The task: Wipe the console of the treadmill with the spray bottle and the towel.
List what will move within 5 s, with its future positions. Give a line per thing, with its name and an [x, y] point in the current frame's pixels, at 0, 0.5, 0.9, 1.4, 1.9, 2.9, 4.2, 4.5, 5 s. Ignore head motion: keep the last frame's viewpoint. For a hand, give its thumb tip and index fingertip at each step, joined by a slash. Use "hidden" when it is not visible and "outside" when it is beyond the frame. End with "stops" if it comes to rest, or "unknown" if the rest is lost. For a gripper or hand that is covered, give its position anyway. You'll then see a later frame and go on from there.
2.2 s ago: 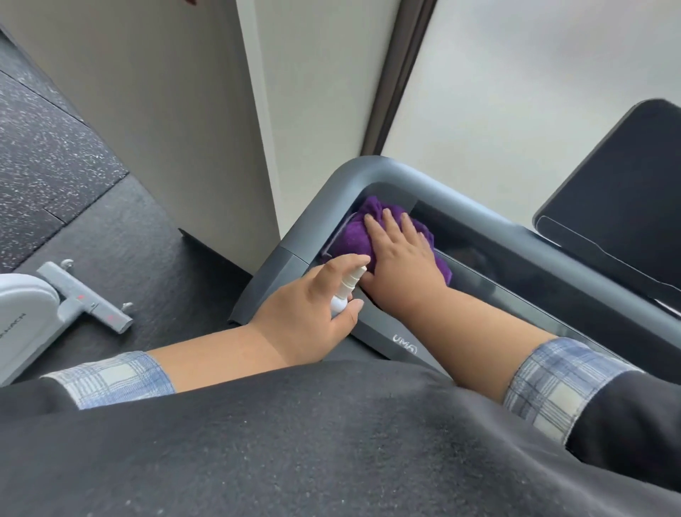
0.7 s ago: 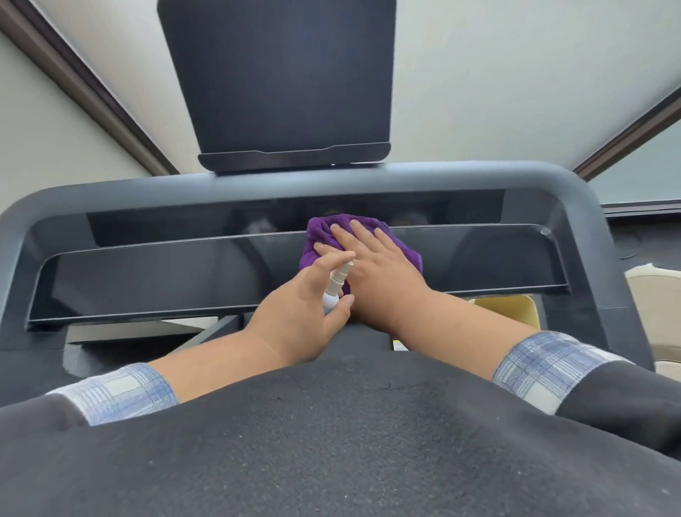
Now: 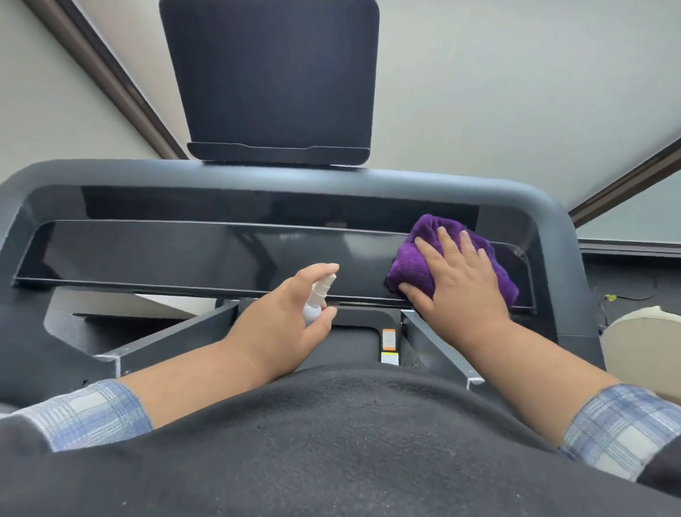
small white spray bottle: [313, 308] [190, 329] [36, 348] outside outside outside outside outside outside
purple towel: [442, 259] [299, 248] [190, 243] [95, 255] outside [65, 245] [83, 244] [51, 233] [70, 177]
left hand: [330, 314]/[335, 268] [214, 327]/[198, 280] [66, 343]/[35, 298] outside outside outside outside outside [7, 288]/outside
right hand: [402, 280]/[419, 239] [264, 280]/[279, 234] [155, 274]/[174, 227] [72, 294]/[72, 245] outside [57, 294]/[56, 249] [72, 292]/[64, 252] [57, 255]/[46, 219] [87, 218]/[38, 170]

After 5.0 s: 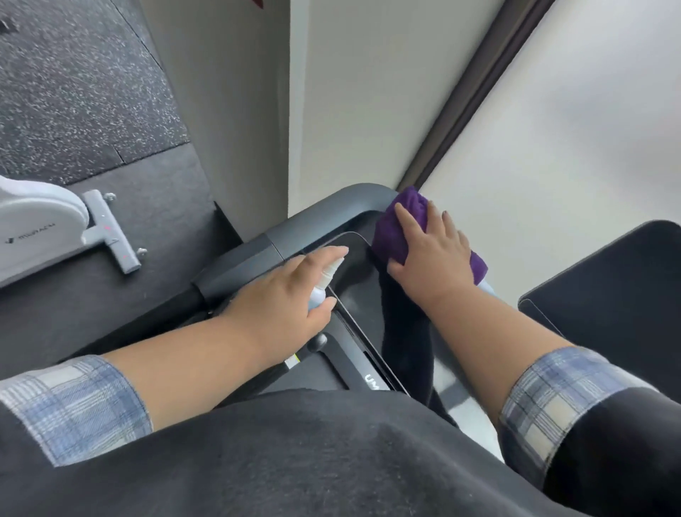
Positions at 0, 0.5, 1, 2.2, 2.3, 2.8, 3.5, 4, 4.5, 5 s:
small white spray bottle: [318, 293] [276, 325] [251, 340] [267, 326] [272, 327] [333, 312] [319, 335] [273, 351] [296, 331] [291, 336]
purple towel: [415, 229] [301, 225] [264, 244] [308, 222] [276, 238] [379, 199] [357, 201] [227, 267] [362, 200] [430, 248]
left hand: [330, 296]/[339, 247] [294, 326]/[290, 273] [270, 341]/[264, 284] [285, 329]/[278, 275] [291, 327]/[286, 274] [349, 317]/[353, 261] [337, 338]/[345, 285] [293, 351]/[301, 293] [313, 333]/[325, 276] [311, 342]/[324, 287]
right hand: [389, 261]/[400, 205] [308, 277]/[272, 227] [263, 288]/[239, 249] [280, 274]/[282, 222] [248, 284]/[246, 242] [368, 219]/[378, 182] [333, 240]/[331, 184] [209, 298]/[180, 268] [351, 228]/[362, 184] [401, 261]/[436, 225]

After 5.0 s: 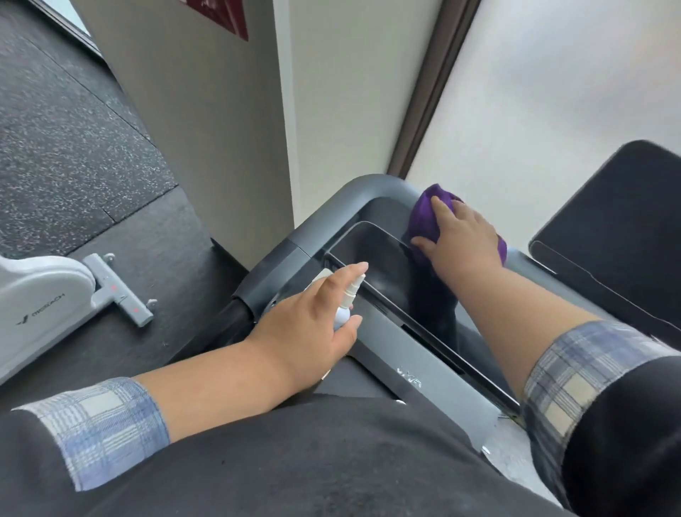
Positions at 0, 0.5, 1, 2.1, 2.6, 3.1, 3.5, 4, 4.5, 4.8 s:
small white spray bottle: [343, 313] [298, 324] [289, 304] [285, 290] [267, 290] [258, 278] [220, 304] [220, 315] [273, 300] [299, 307]
purple towel: [438, 219] [352, 213] [316, 222] [368, 186] [299, 236] [371, 175] [278, 260] [279, 258] [377, 195] [376, 237]
left hand: [360, 317]/[363, 262] [318, 329]/[320, 273] [308, 309]/[303, 252] [299, 289]/[293, 241] [287, 291]/[272, 238] [275, 278]/[259, 228] [234, 304]/[213, 257] [235, 312]/[213, 264] [283, 300]/[278, 251] [311, 308]/[313, 259]
right hand: [415, 236]/[439, 196] [330, 249]/[327, 196] [319, 269]/[297, 219] [356, 207]/[360, 174] [271, 288]/[261, 265] [360, 185]/[371, 168] [247, 299]/[244, 265] [262, 283]/[259, 248] [358, 216]/[368, 180] [356, 259]/[360, 228]

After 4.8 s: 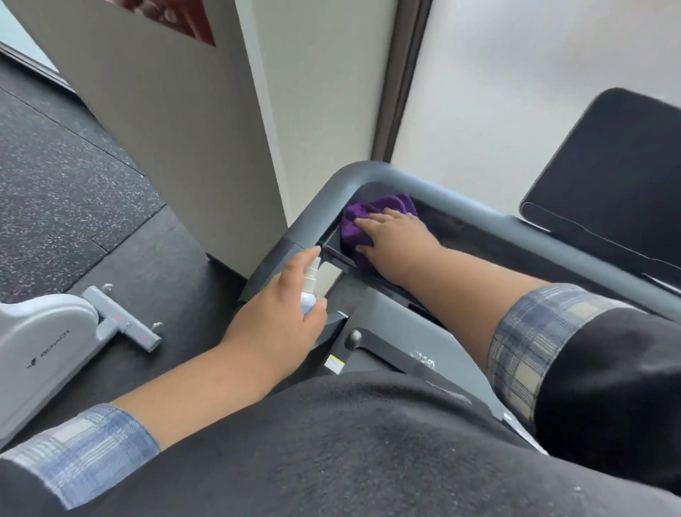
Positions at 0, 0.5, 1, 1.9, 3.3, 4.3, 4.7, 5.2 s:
small white spray bottle: [308, 300] [352, 290] [508, 289] [663, 312] [535, 248] outside [624, 336] [514, 288]
purple towel: [372, 222] [386, 240] [551, 290] outside [586, 321] outside outside [623, 314]
left hand: [319, 299]/[315, 251] [364, 294]/[366, 241] [515, 300]/[546, 240] [657, 314]/outside [535, 250]/[567, 217] outside [621, 340]/[660, 301] [516, 293]/[544, 248]
right hand: [355, 246]/[355, 216] [389, 248]/[391, 219] [546, 297]/[545, 266] outside [576, 333]/[574, 305] outside [675, 341]/outside [576, 306]/[607, 276]

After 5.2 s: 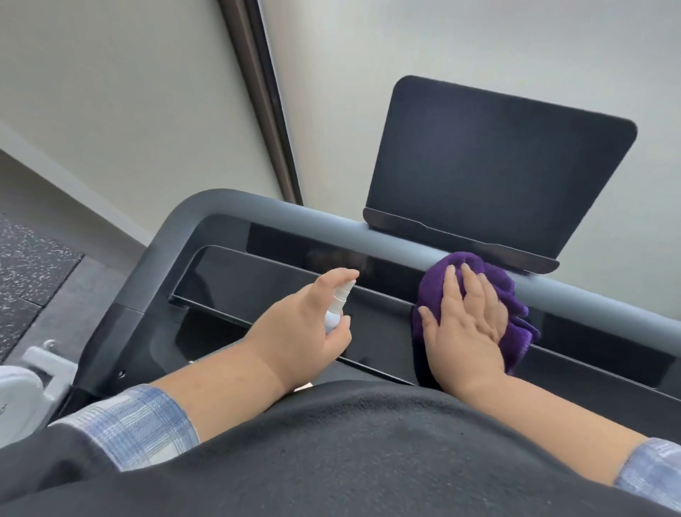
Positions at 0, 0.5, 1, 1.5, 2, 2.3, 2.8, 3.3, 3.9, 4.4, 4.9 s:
small white spray bottle: [333, 317] [227, 292] [255, 285] [305, 290] [424, 348] [496, 380] [597, 412] [651, 423] [672, 421] outside [637, 432]
purple towel: [468, 304] [271, 223] [354, 246] [337, 239] [495, 293] [559, 322] [627, 341] [678, 351] outside outside outside
left hand: [344, 317]/[352, 270] [244, 297]/[252, 250] [270, 290]/[282, 243] [321, 302]/[339, 254] [434, 365]/[476, 329] [503, 402]/[556, 368] [590, 420]/[673, 401] [646, 436]/outside [679, 433]/outside outside [640, 444]/outside
right hand: [426, 305]/[453, 267] [229, 258]/[230, 208] [312, 267]/[321, 230] [299, 279]/[295, 232] [448, 308]/[466, 271] [505, 326]/[527, 288] [590, 349]/[593, 307] [642, 358]/[656, 318] outside outside outside

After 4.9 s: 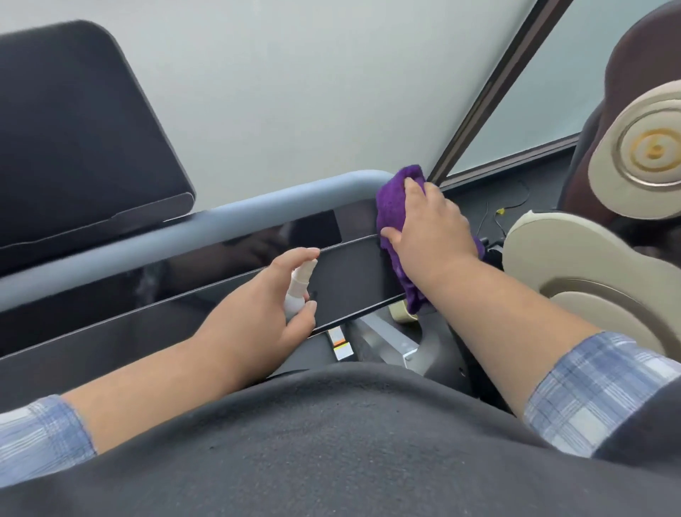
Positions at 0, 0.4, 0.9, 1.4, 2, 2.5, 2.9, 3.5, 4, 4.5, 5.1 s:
small white spray bottle: [294, 303] [271, 313] [317, 299] [378, 287] [432, 279] [416, 245] [371, 200] [307, 216] [307, 274] [320, 298] [331, 280]
purple towel: [406, 219] [292, 201] [378, 210] [458, 319] [537, 313] [540, 324] [484, 277] [456, 280] [439, 287] [405, 230] [400, 228]
left hand: [311, 307]/[314, 253] [292, 318]/[292, 259] [335, 308]/[343, 252] [392, 296]/[415, 247] [429, 278]/[465, 249] [411, 245]/[440, 215] [359, 210]/[382, 175] [302, 228]/[313, 192] [321, 280]/[332, 229] [339, 304]/[350, 251] [351, 291]/[361, 236]
right hand: [382, 229]/[409, 178] [285, 245]/[256, 192] [364, 233]/[380, 167] [438, 333]/[480, 279] [537, 288]/[560, 260] [533, 306]/[555, 273] [466, 270]/[490, 227] [440, 272]/[459, 227] [422, 302]/[459, 245] [390, 240]/[420, 183] [386, 234]/[410, 182]

